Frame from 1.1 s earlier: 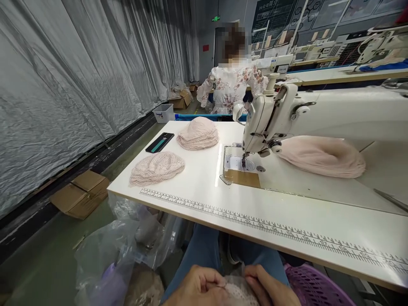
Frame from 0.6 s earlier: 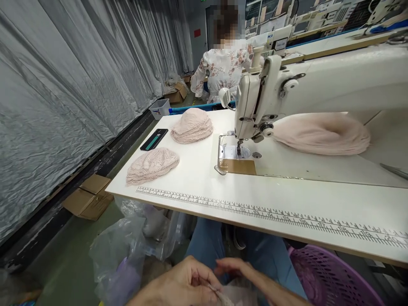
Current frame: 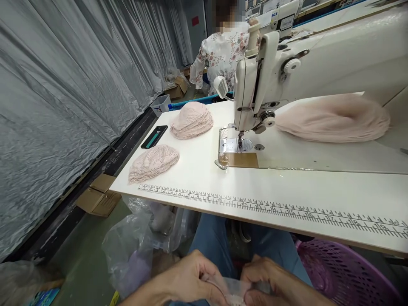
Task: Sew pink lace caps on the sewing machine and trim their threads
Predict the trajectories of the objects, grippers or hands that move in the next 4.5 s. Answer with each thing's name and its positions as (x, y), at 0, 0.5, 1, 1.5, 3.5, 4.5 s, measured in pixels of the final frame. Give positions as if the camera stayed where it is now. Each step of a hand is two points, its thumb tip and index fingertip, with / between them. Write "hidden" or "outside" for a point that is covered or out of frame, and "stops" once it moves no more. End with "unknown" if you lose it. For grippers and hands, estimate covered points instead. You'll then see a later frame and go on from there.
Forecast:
pink lace cap with sheer mesh lining: (233, 294) (231, 297) (226, 304) (236, 305) outside outside
left hand: outside/(229, 300) outside outside outside outside outside
right hand: (248, 294)/(245, 300) (249, 299)/outside outside outside outside outside

